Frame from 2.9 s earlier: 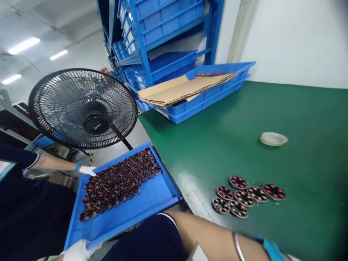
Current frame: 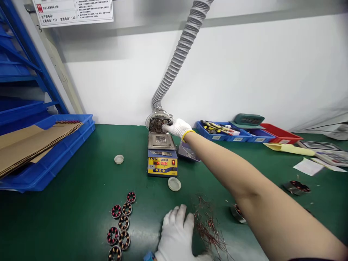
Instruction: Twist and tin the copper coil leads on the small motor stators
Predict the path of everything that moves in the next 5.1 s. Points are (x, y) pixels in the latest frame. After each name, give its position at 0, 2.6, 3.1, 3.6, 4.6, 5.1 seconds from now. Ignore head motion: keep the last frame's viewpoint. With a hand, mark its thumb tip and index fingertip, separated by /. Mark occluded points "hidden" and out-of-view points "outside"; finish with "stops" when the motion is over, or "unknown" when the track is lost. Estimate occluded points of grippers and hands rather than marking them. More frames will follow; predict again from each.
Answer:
steel stator with copper coils: (166, 128) (51, 244) (51, 244) (51, 244) hidden hidden
steel stator with copper coils: hidden (208, 258) outside outside (199, 234) (204, 240)
left hand: (209, 259)/(191, 214) (201, 226)/(215, 253) (179, 210)/(184, 237) (184, 207)/(206, 231) (190, 225)/(194, 215) (189, 216)/(203, 231)
right hand: (164, 128)/(168, 129) (237, 254)/(232, 260) outside (229, 256)/(225, 257) (221, 245)/(217, 246) (209, 240)/(211, 238)

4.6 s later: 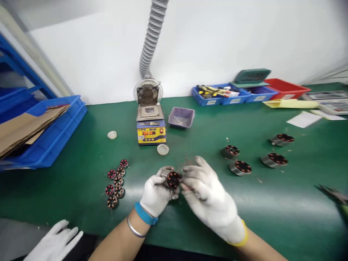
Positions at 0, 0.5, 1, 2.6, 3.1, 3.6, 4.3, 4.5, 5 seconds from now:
steel stator with copper coils: (173, 180) (177, 183) (177, 181) hidden hidden (168, 185) (183, 192) (183, 191) (178, 148)
left hand: (167, 175)/(172, 168) (170, 170)/(179, 178) (176, 185)/(173, 169) unknown
right hand: (189, 184)/(184, 185) (175, 181)/(180, 181) (190, 174)/(195, 174) unknown

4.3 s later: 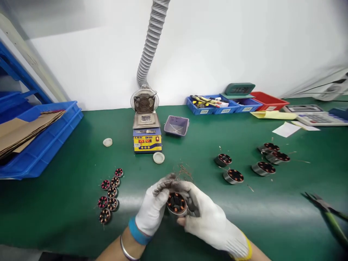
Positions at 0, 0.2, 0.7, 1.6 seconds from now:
steel stator with copper coils: (177, 204) (176, 204) (171, 157) (165, 144)
left hand: (166, 191)/(171, 180) (156, 179)/(161, 180) (173, 185)/(179, 196) (173, 188)/(180, 198)
right hand: (181, 219)/(171, 185) (181, 220)/(170, 190) (168, 162)/(167, 152) (167, 147)/(161, 140)

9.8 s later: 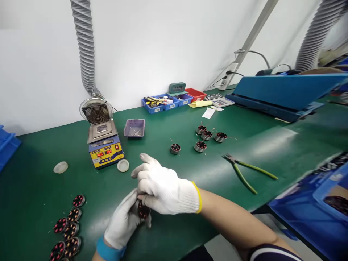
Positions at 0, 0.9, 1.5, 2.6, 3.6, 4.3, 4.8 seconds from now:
steel stator with copper coils: (144, 209) (132, 194) (130, 205) (138, 199) (132, 160) (129, 159) (122, 157)
left hand: (135, 191)/(137, 189) (125, 189)/(135, 185) (119, 187)/(123, 198) (125, 185)/(138, 182) (130, 184)/(130, 182) (156, 204)/(145, 188) (157, 204)/(148, 189)
right hand: (139, 194)/(141, 195) (148, 197)/(145, 190) (135, 199)/(133, 206) (147, 201)/(135, 186) (129, 169)/(129, 156) (130, 162)/(124, 158) (124, 162)/(120, 160)

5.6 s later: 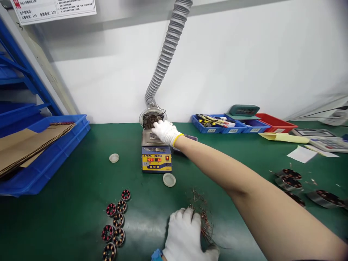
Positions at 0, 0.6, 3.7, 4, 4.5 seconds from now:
steel stator with copper coils: hidden hidden outside outside (187, 243)
left hand: (217, 252)/(199, 215) outside/(204, 220) (174, 225)/(181, 232) (199, 253)/outside unknown
right hand: (159, 132)/(155, 130) (153, 127)/(156, 126) (209, 257)/(207, 258) outside/(214, 258) (215, 254)/outside

